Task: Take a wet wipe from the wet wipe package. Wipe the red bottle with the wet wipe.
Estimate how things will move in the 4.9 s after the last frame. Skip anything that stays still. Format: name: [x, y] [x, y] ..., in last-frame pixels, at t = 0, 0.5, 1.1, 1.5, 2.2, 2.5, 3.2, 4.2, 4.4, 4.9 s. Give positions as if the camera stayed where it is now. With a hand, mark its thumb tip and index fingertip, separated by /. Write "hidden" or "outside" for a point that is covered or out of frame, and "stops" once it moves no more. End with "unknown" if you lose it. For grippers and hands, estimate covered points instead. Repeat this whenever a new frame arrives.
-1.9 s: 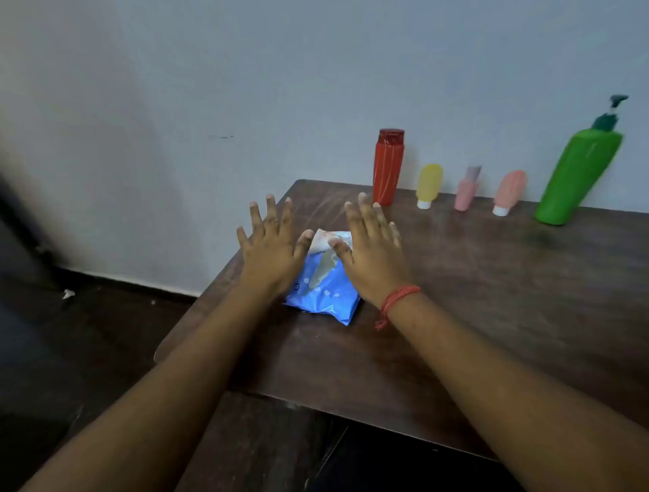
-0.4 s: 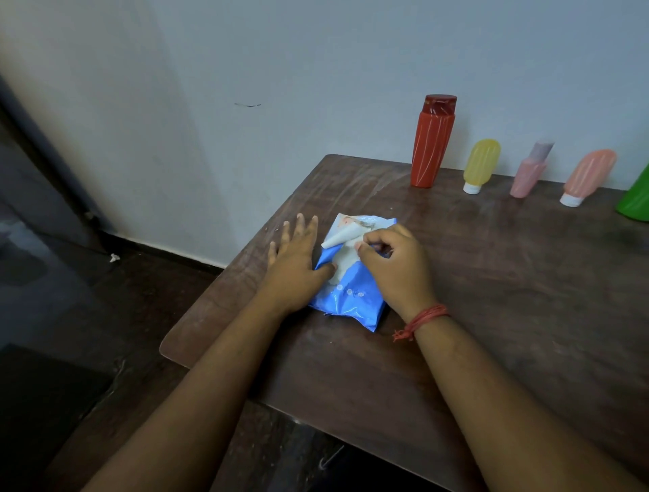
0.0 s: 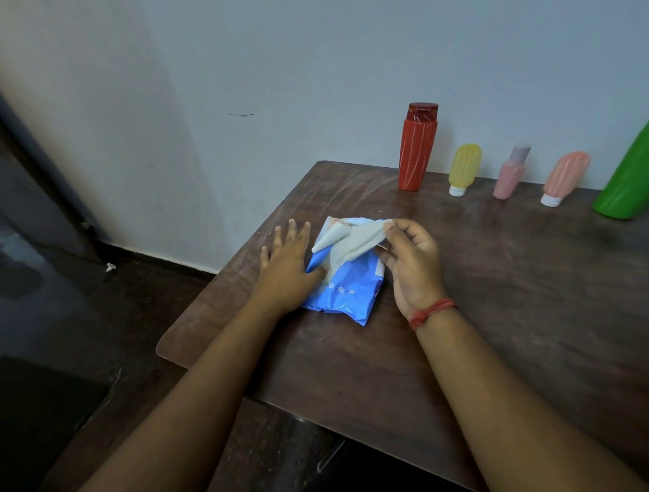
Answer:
white wet wipe: [357, 242] [405, 241] [487, 247] [533, 259] [512, 254] [516, 253] [528, 242] [549, 229] [547, 228] [542, 229]
red bottle: [417, 147] [417, 147] [417, 147] [417, 147] [417, 147] [417, 147] [417, 147] [414, 146] [414, 145] [438, 161]
left hand: [320, 265]/[305, 220] [326, 266]/[310, 220] [466, 255]/[461, 222] [512, 252]/[507, 235] [486, 243]/[497, 221] [486, 235]/[502, 221] [478, 220]/[470, 210] [423, 178]/[398, 165] [425, 178]/[399, 166] [447, 196]/[424, 182]
right hand: [383, 226]/[382, 228] [439, 223]/[434, 220] [524, 228]/[516, 227] [568, 237]/[558, 235] [522, 252]/[529, 228] [535, 240]/[537, 241] [555, 242]/[534, 229] [616, 216]/[555, 208] [617, 215]/[552, 207] [616, 213]/[546, 207]

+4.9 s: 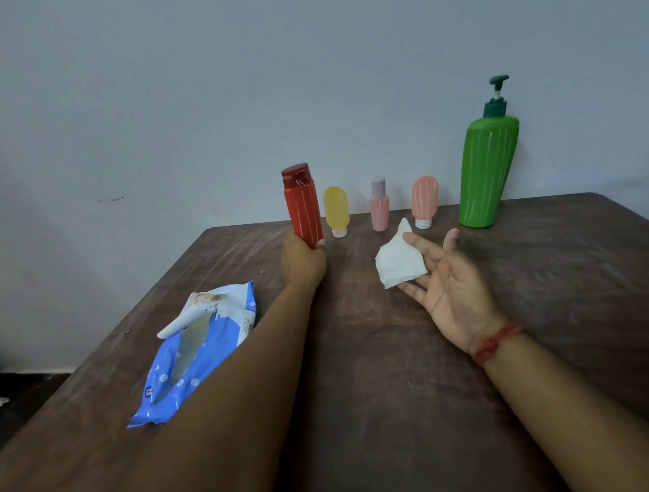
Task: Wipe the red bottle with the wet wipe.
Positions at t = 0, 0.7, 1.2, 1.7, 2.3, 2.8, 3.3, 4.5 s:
white wet wipe: [400, 259] [444, 219] [413, 213] [450, 219] [471, 211] [468, 212] [445, 223] [482, 249]
red bottle: [303, 209] [392, 254] [393, 254] [423, 262] [442, 264] [438, 261] [418, 250] [427, 283]
left hand: [323, 241]/[301, 231] [406, 287]/[398, 264] [407, 287]/[401, 259] [428, 300]/[419, 267] [437, 307]/[428, 273] [435, 303]/[429, 276] [418, 290]/[415, 263] [404, 301]/[419, 292]
right hand: [450, 231]/[399, 235] [431, 238]/[448, 202] [419, 248]/[413, 225] [468, 230]/[458, 215] [487, 222]/[478, 198] [476, 225]/[472, 188] [452, 239]/[459, 199] [488, 234]/[467, 244]

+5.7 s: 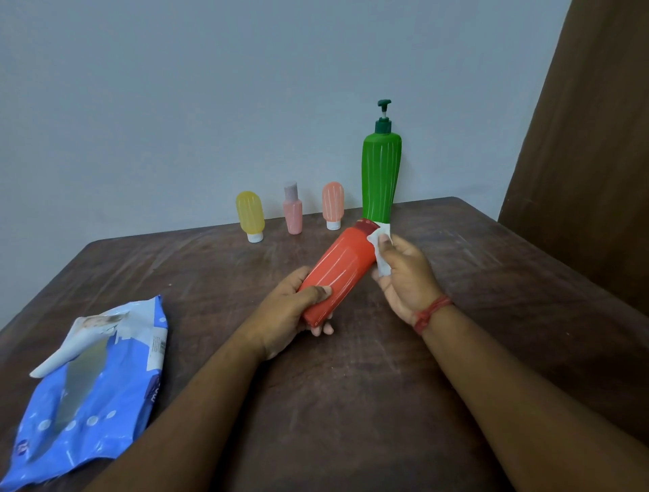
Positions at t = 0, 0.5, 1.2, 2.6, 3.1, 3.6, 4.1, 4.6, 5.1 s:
white wet wipe: [380, 246] [365, 256] [374, 252] [368, 253] [381, 250] [341, 237] [356, 237] [371, 233] [341, 228]
red bottle: [341, 270] [333, 262] [339, 262] [336, 255] [345, 261] [334, 266] [351, 266] [361, 267] [340, 260]
left hand: [330, 289]/[333, 276] [328, 285]/[328, 270] [334, 285]/[330, 269] [331, 282]/[328, 262] [338, 288]/[333, 271] [338, 291]/[332, 271] [349, 296]/[342, 271] [352, 298]/[346, 276] [339, 283]/[335, 272]
right hand: [380, 237]/[364, 233] [368, 239]/[354, 242] [366, 231]/[353, 235] [366, 238]/[365, 238] [383, 241]/[384, 234] [351, 248]/[339, 231] [365, 243]/[354, 231] [381, 236]/[369, 227] [358, 243]/[343, 228]

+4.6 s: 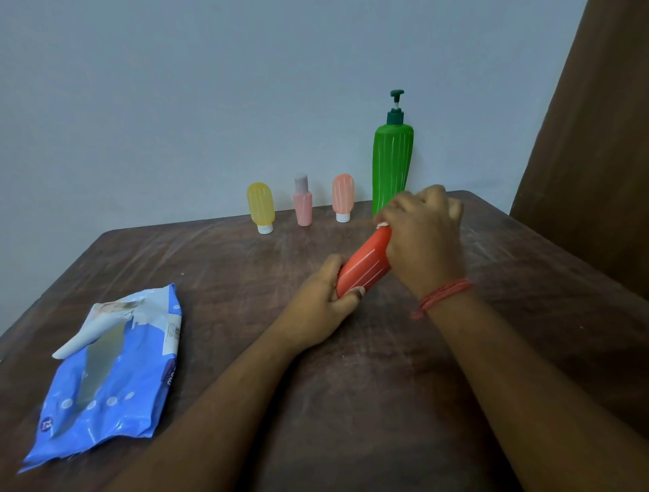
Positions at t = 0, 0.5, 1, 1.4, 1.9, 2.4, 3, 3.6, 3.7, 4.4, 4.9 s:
white wet wipe: [382, 224] [352, 219] [363, 212] [383, 214] [390, 218] [361, 248] [362, 247] [353, 254] [347, 259] [384, 232] [375, 241]
red bottle: [372, 258] [351, 251] [354, 254] [358, 250] [353, 243] [341, 239] [346, 242] [340, 238] [336, 236] [355, 249] [350, 247]
left hand: [363, 289]/[356, 266] [349, 274]/[345, 263] [354, 279]/[348, 263] [351, 276]/[345, 263] [347, 269]/[343, 257] [339, 264]/[339, 252] [348, 266]/[342, 254] [337, 265]/[337, 253] [333, 263]/[334, 250] [347, 274]/[346, 256] [346, 270]/[343, 256]
right hand: [393, 227]/[380, 218] [369, 234]/[354, 219] [368, 225]/[360, 217] [388, 219]/[380, 209] [397, 219]/[391, 204] [365, 235]/[372, 231] [363, 232]/[375, 237] [354, 239]/[364, 242] [350, 241]/[359, 243] [386, 221]/[397, 217] [376, 228]/[391, 223]

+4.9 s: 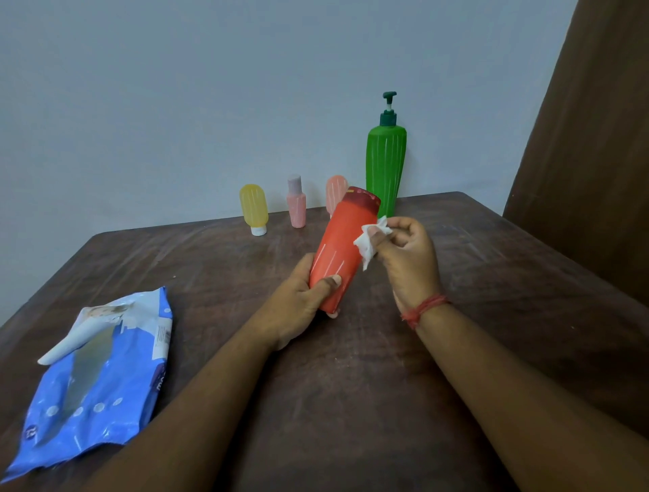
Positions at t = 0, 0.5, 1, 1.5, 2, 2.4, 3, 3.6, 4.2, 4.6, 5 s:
white wet wipe: [368, 241] [338, 233] [335, 237] [342, 230] [346, 227] [350, 224] [366, 231] [380, 232] [331, 253] [335, 239] [323, 255]
red bottle: [343, 248] [335, 249] [343, 257] [343, 256] [344, 255] [331, 241] [335, 244] [346, 247] [315, 238] [319, 240] [314, 235]
left hand: [339, 272]/[336, 257] [335, 273]/[335, 262] [342, 277]/[340, 263] [346, 277]/[341, 263] [343, 275]/[340, 263] [326, 264]/[326, 254] [328, 265]/[332, 257] [337, 272]/[337, 255] [317, 259]/[320, 249] [320, 259]/[323, 248] [286, 239]/[325, 246]
right hand: [369, 229]/[384, 223] [356, 238]/[340, 229] [349, 251]/[332, 237] [356, 246]/[339, 230] [363, 241]/[344, 224] [366, 242]/[348, 219] [366, 230]/[366, 220] [381, 222]/[385, 219] [331, 252]/[331, 248] [344, 245]/[332, 229] [333, 257]/[321, 247]

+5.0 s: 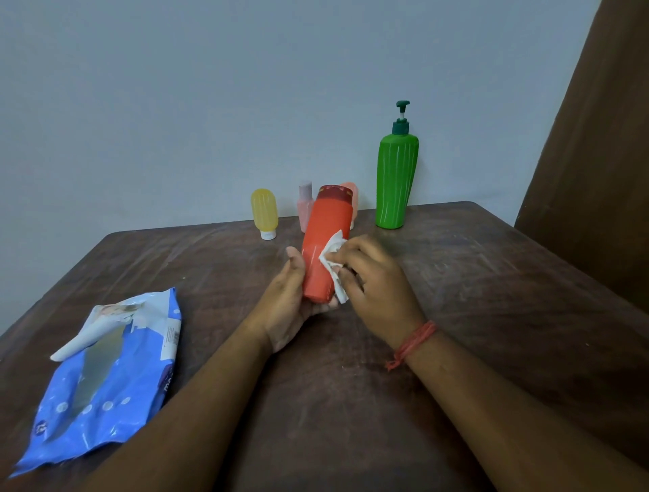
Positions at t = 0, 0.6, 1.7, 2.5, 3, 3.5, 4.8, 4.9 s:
white wet wipe: [333, 262] [356, 252] [324, 266] [334, 268] [353, 240] [325, 248] [313, 289] [313, 290]
red bottle: [324, 241] [338, 247] [352, 242] [362, 243] [350, 252] [320, 251] [292, 248] [291, 251]
left hand: [297, 245]/[335, 252] [304, 249]/[340, 266] [298, 247]/[340, 263] [321, 256]/[347, 259] [315, 252]/[344, 264] [290, 250]/[332, 254] [263, 249]/[312, 255] [263, 250]/[311, 256]
right hand: [343, 265]/[331, 254] [364, 248]/[360, 243] [339, 270]/[321, 256] [336, 264]/[332, 262] [366, 252]/[349, 228] [341, 259]/[327, 248] [318, 285]/[315, 280] [318, 285]/[314, 280]

